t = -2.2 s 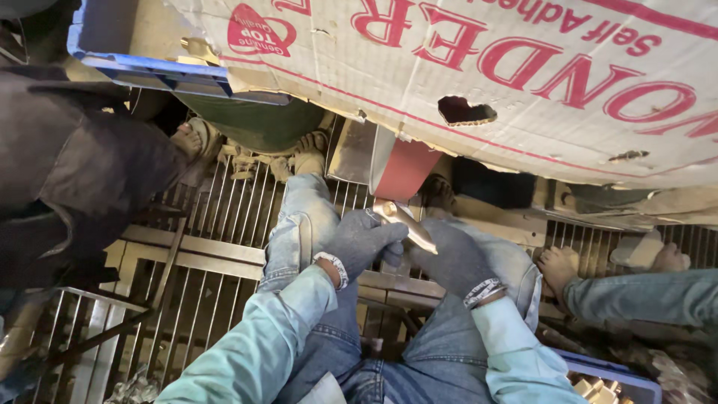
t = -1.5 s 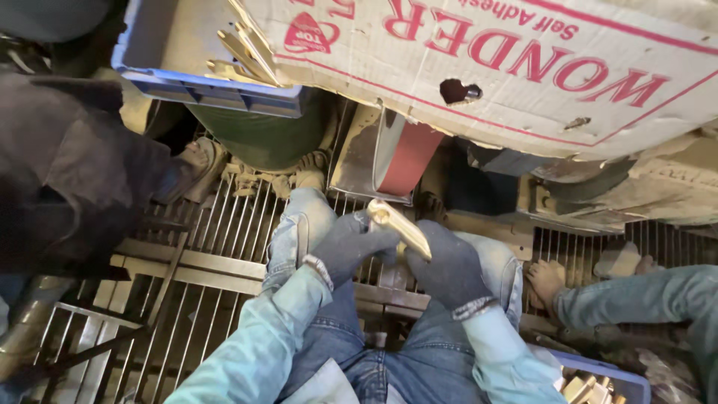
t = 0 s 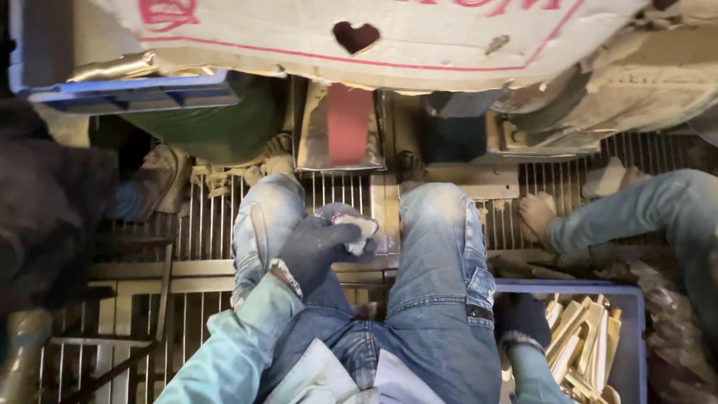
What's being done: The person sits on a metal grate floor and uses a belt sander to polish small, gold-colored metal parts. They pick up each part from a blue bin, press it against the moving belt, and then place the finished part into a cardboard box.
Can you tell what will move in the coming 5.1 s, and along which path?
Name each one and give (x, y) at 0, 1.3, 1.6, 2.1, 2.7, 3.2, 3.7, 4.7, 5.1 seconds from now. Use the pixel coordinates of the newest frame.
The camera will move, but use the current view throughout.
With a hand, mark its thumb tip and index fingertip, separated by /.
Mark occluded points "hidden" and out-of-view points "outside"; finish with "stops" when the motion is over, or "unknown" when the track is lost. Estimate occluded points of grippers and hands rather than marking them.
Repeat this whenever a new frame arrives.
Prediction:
gold metal handle: hidden (320, 169) (319, 161) (319, 161) (346, 178) (338, 170) (340, 170) (350, 174) (359, 172)
small whitish cloth pad: (357, 230) hidden (288, 156) (288, 156) (273, 172) (290, 169) (292, 170) (298, 175) (302, 171)
left hand: (358, 230)/(367, 223) (315, 174)/(324, 180) (315, 156)/(324, 172) (312, 151)/(322, 172) (290, 199)/(300, 167) (301, 172)/(308, 179) (302, 170)/(308, 181) (310, 181)/(319, 191) (313, 183)/(321, 179)
right hand: (498, 295)/(514, 297) (344, 202)/(346, 187) (342, 190)/(338, 192) (339, 188)/(335, 197) (385, 193)/(385, 161) (369, 170)/(370, 174) (376, 167)/(375, 174) (381, 170)/(378, 177) (392, 177)/(386, 170)

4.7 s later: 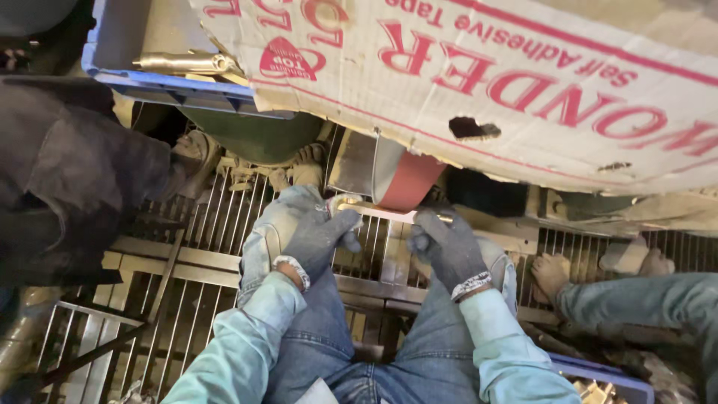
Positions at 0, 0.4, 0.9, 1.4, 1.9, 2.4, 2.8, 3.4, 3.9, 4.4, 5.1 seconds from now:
gold metal handle: (392, 213) (403, 214) (411, 222) (417, 224) (427, 230) (427, 242) (402, 246) (383, 269) (397, 260) (405, 254) (402, 235)
small whitish cloth pad: (341, 204) (348, 203) (355, 211) (359, 217) (367, 220) (375, 219) (398, 234) hidden hidden hidden hidden
left hand: (353, 213)/(357, 223) (357, 218)/(364, 214) (367, 224)/(374, 225) (375, 226)/(380, 233) (385, 229)/(390, 235) (391, 228)/(395, 235) (403, 258)/(404, 249) (392, 238)/(387, 250) (397, 235)/(392, 254) (399, 232)/(400, 247) (402, 230)/(400, 243)
right hand: (423, 215)/(417, 220) (435, 226)/(429, 217) (446, 235)/(441, 228) (452, 232)/(446, 233) (454, 242)/(452, 241) (444, 264)/(440, 262) (387, 276)/(395, 257) (369, 284)/(370, 285) (384, 283)/(389, 288) (400, 277)/(403, 273) (405, 260)/(406, 251)

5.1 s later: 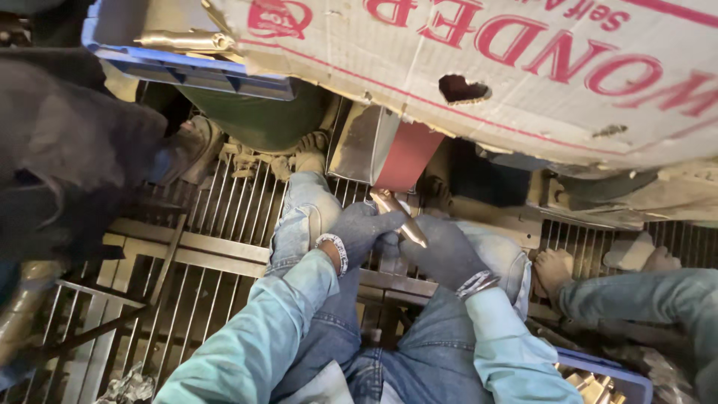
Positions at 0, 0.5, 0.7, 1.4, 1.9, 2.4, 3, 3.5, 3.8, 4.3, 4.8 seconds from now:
gold metal handle: (399, 218) (387, 247) (341, 241) (259, 107) outside stops
gold metal handle: hidden hidden hidden (501, 377) (578, 374) (382, 246) (362, 174) (363, 170) (368, 185) (394, 191) (375, 192)
small whitish cloth pad: hidden (365, 216) (319, 191) (250, 122) (369, 254) (371, 226) (365, 201) (361, 179) (358, 165) (334, 183) (335, 185)
left hand: (401, 214)/(398, 228) (364, 215)/(380, 217) (304, 177)/(322, 192) (251, 120)/(251, 124) (377, 262)/(390, 247) (383, 267)/(389, 248) (363, 170)/(364, 183) (363, 163)/(363, 183) (355, 193)/(366, 181) (348, 191)/(356, 184) (346, 182)/(346, 200)
right hand: (403, 244)/(404, 235) (395, 270)/(405, 234) (517, 296)/(521, 286) (510, 363)/(525, 361) (581, 373)/(588, 363) (440, 252)/(418, 244) (378, 209)/(371, 217) (377, 205)/(367, 212) (390, 223)/(392, 200) (426, 198)/(422, 191) (406, 227)/(402, 223)

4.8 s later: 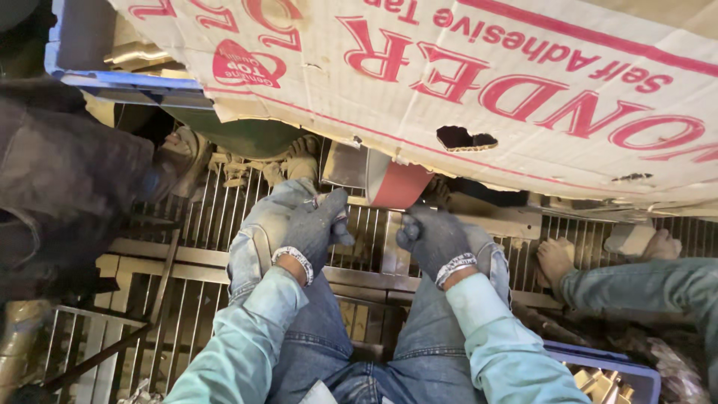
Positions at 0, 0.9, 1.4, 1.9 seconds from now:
gold metal handle: (372, 203) (395, 213) (375, 205) (374, 199)
left hand: (342, 194)/(342, 212) (345, 224)/(355, 218) (348, 203)/(349, 219) (355, 199)/(357, 213)
right hand: (406, 235)/(402, 232) (418, 236)/(412, 220) (411, 201)/(404, 205) (408, 210)/(404, 206)

